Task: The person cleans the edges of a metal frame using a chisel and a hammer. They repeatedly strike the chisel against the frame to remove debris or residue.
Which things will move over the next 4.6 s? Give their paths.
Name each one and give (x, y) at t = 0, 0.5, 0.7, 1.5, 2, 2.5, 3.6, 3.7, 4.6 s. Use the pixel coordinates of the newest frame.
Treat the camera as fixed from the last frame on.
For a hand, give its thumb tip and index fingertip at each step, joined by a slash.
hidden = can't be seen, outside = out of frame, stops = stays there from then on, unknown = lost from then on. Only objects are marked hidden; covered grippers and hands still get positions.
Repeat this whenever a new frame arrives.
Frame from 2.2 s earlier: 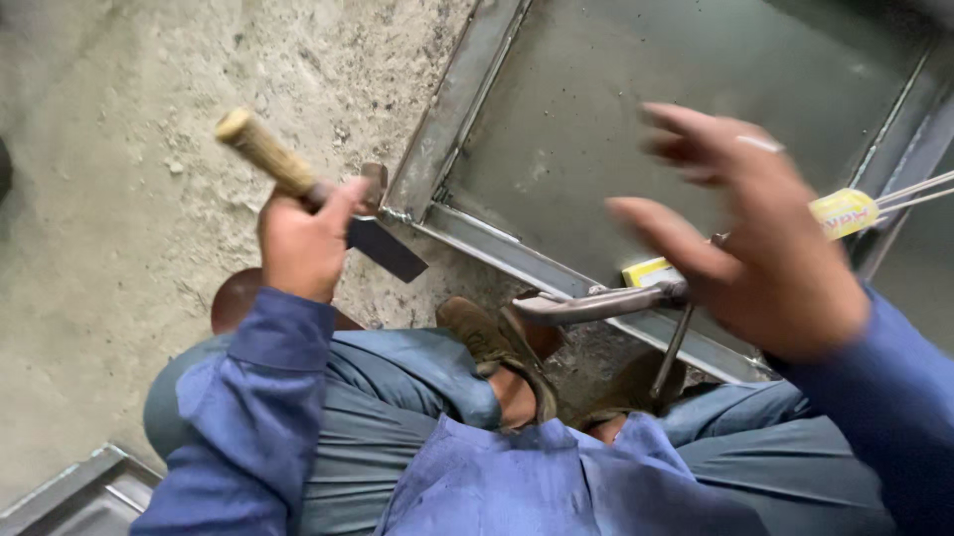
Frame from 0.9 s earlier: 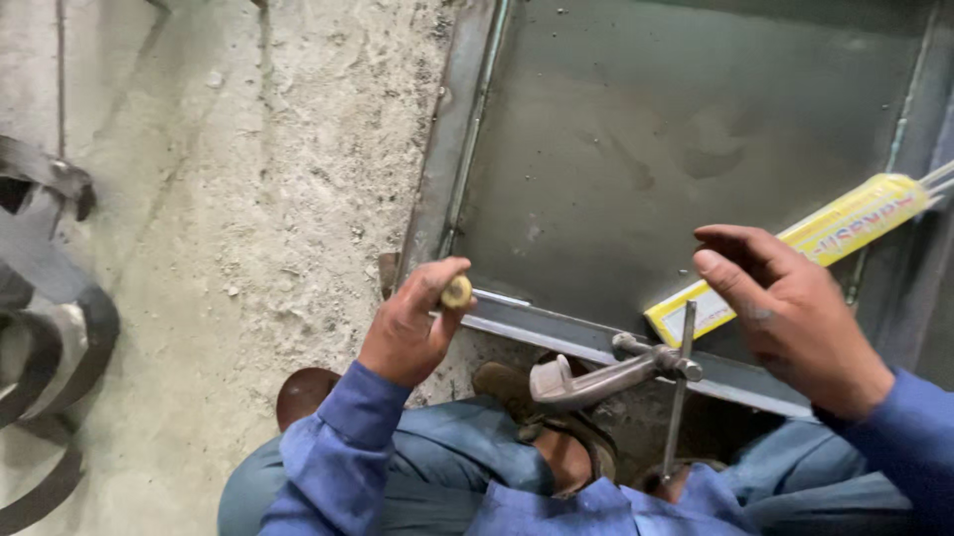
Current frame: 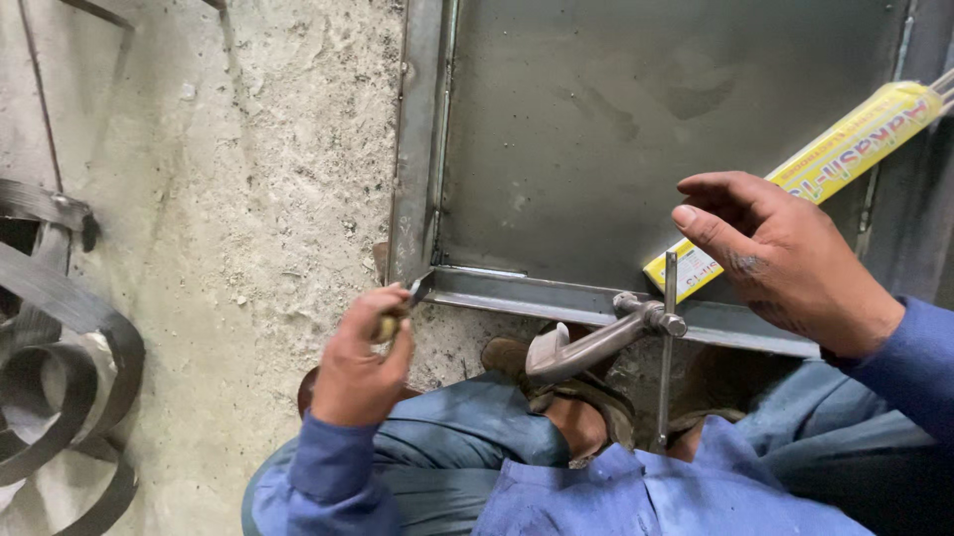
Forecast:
flat chisel with wooden handle: (404, 304) (377, 294) (370, 288) (366, 304) (511, 308) (548, 280) (528, 291) (506, 274) (386, 301)
left hand: (398, 319)/(390, 302) (361, 308)/(349, 298) (342, 303)/(331, 293) (338, 313)/(298, 291) (537, 341)/(563, 305) (604, 300)/(655, 293) (555, 311)/(610, 302) (549, 313)/(600, 297) (388, 316)/(358, 300)
right hand: (686, 219)/(684, 194) (674, 230)/(678, 199) (678, 224)/(682, 194) (679, 227)/(678, 196) (716, 228)/(685, 198) (761, 182)/(754, 164) (788, 206)/(772, 178) (787, 206)/(772, 180) (737, 227)/(725, 193)

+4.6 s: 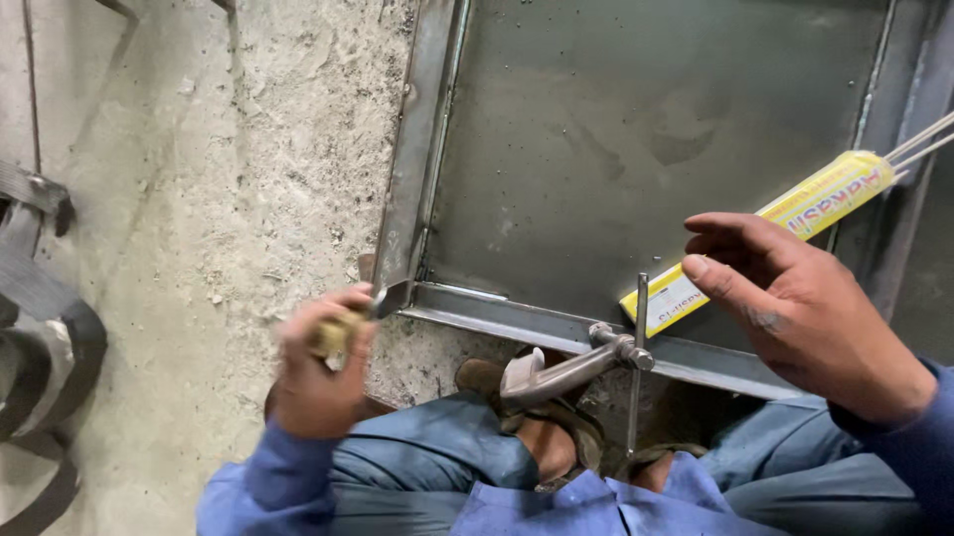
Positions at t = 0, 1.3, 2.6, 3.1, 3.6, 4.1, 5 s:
flat chisel with wooden handle: (367, 314) (412, 330) (378, 308) (361, 323) (356, 350) (384, 341) hidden
yellow box of welding rods: (757, 243) (757, 243) (757, 243) (757, 243) (738, 245) (708, 138) (708, 138)
left hand: (368, 329)/(339, 311) (390, 339)/(354, 324) (372, 324)/(336, 316) (311, 286)/(283, 293) (347, 294)/(312, 291) (389, 299)/(353, 290) (518, 244)/(501, 239)
right hand: (706, 271)/(697, 237) (698, 290)/(694, 250) (686, 273)/(689, 242) (694, 291)/(692, 268) (684, 242)/(790, 226) (649, 188)/(666, 166) outside

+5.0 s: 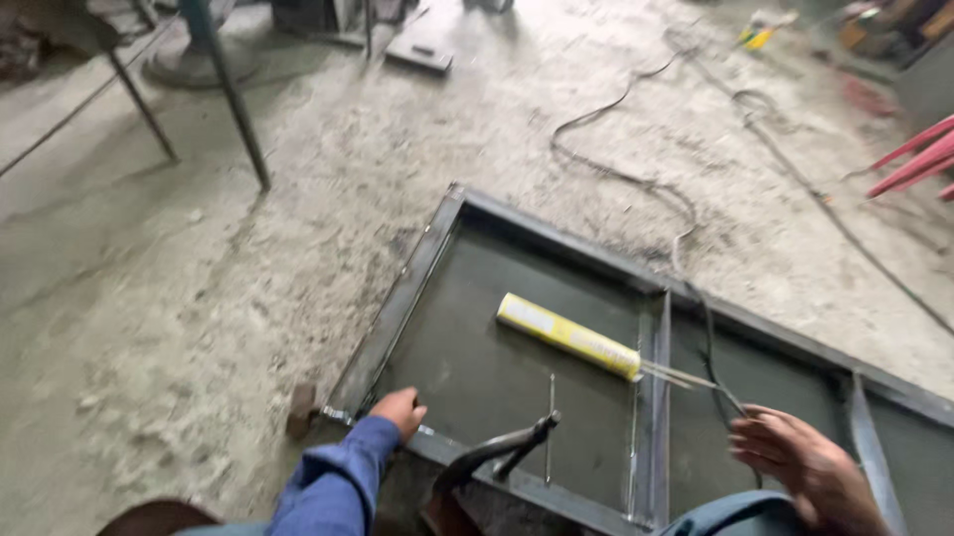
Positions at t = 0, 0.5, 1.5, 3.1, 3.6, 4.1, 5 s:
flat chisel with wooden handle: hidden hidden hidden hidden (231, 355) (249, 375) (311, 339)
left hand: (438, 401)/(423, 397) (438, 400)/(424, 399) (467, 472)/(475, 471) (394, 526)/(386, 515) (209, 337)/(207, 344) (235, 349)/(239, 358) (335, 325)/(325, 329)
right hand: (764, 420)/(737, 415) (847, 439)/(834, 431) outside/(886, 529) unknown

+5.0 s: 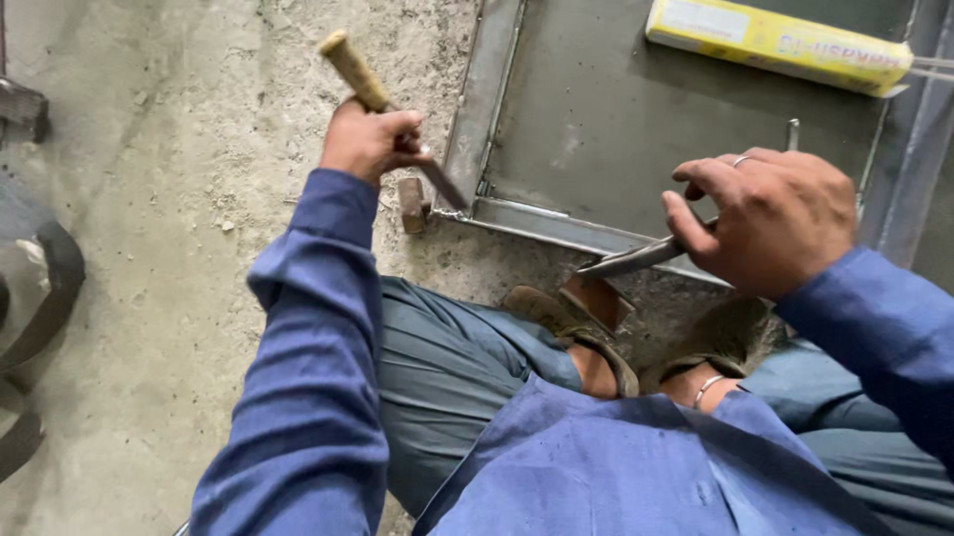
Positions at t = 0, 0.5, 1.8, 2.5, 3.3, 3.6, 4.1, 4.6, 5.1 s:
flat chisel with wooden handle: (396, 127) (415, 110) (418, 118) (431, 108) (425, 89) (429, 96) (412, 103) (440, 112) (426, 112)
left hand: (419, 101)/(409, 108) (429, 64)/(416, 66) (426, 54)/(418, 69) (449, 61)/(424, 49) (426, 51)/(422, 56) (440, 54)/(421, 53) (426, 64)/(414, 74) (457, 92)/(438, 89) (437, 84)/(429, 94)

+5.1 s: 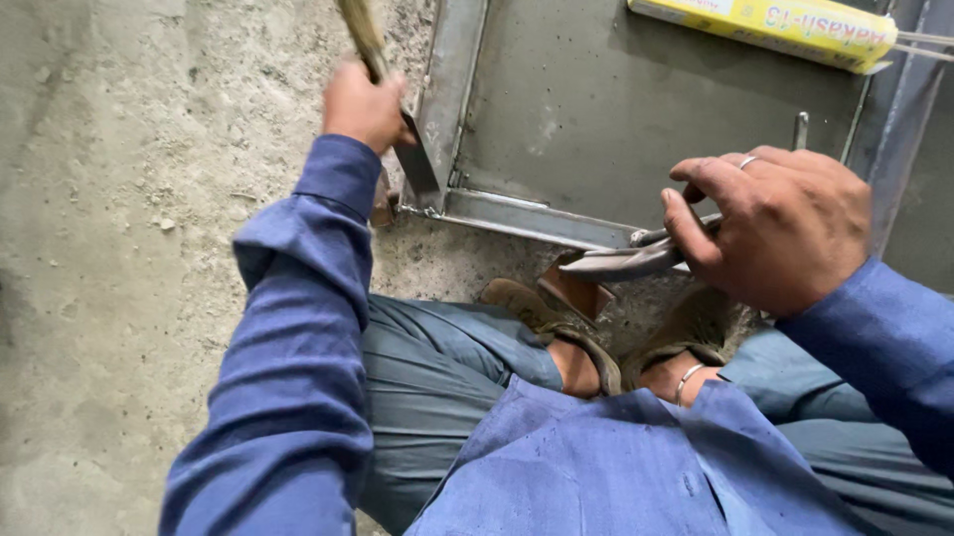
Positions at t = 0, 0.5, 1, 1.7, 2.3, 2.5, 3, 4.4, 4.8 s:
flat chisel with wooden handle: (388, 92) (363, 68) (400, 93) (400, 93) (395, 98) (392, 77) (397, 111) (401, 104) (413, 93)
left hand: (399, 61)/(390, 71) (377, 39)/(374, 58) (413, 73)/(396, 81) (416, 58)/(392, 64) (408, 49)/(394, 71) (397, 38)/(392, 49) (396, 51)/(384, 62) (413, 70)/(392, 77) (429, 68)/(400, 68)

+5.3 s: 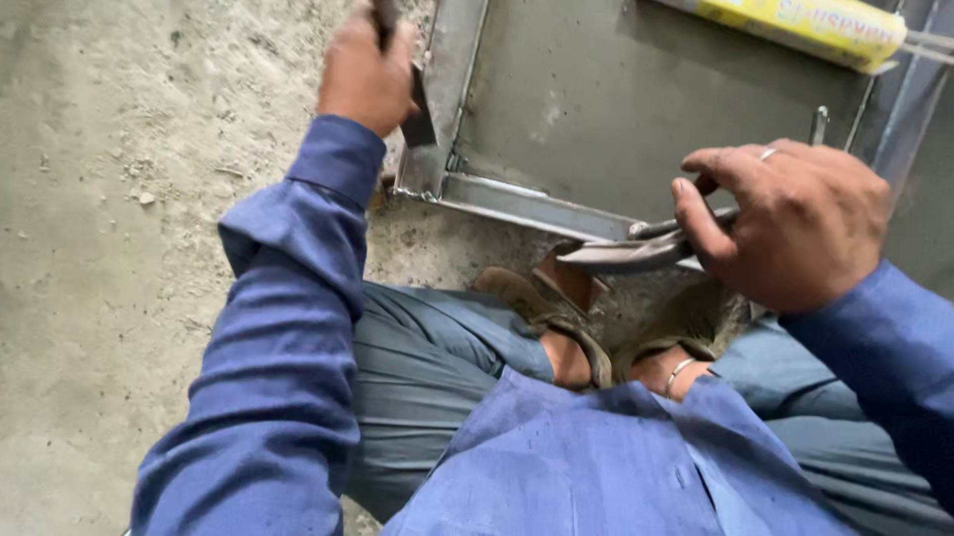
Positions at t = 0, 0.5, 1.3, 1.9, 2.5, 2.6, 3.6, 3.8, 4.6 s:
flat chisel with wooden handle: (401, 52) (378, 73) (390, 48) (489, 143) (484, 146) (500, 177) (310, 61) (343, 68) (354, 87)
left hand: (412, 35)/(402, 40) (390, 49)/(374, 49) (417, 39)/(408, 43) (482, 147)/(493, 132) (484, 145)/(488, 140) (489, 151)/(492, 145) (343, 51)/(327, 72) (369, 43)/(356, 51) (382, 79)/(376, 88)

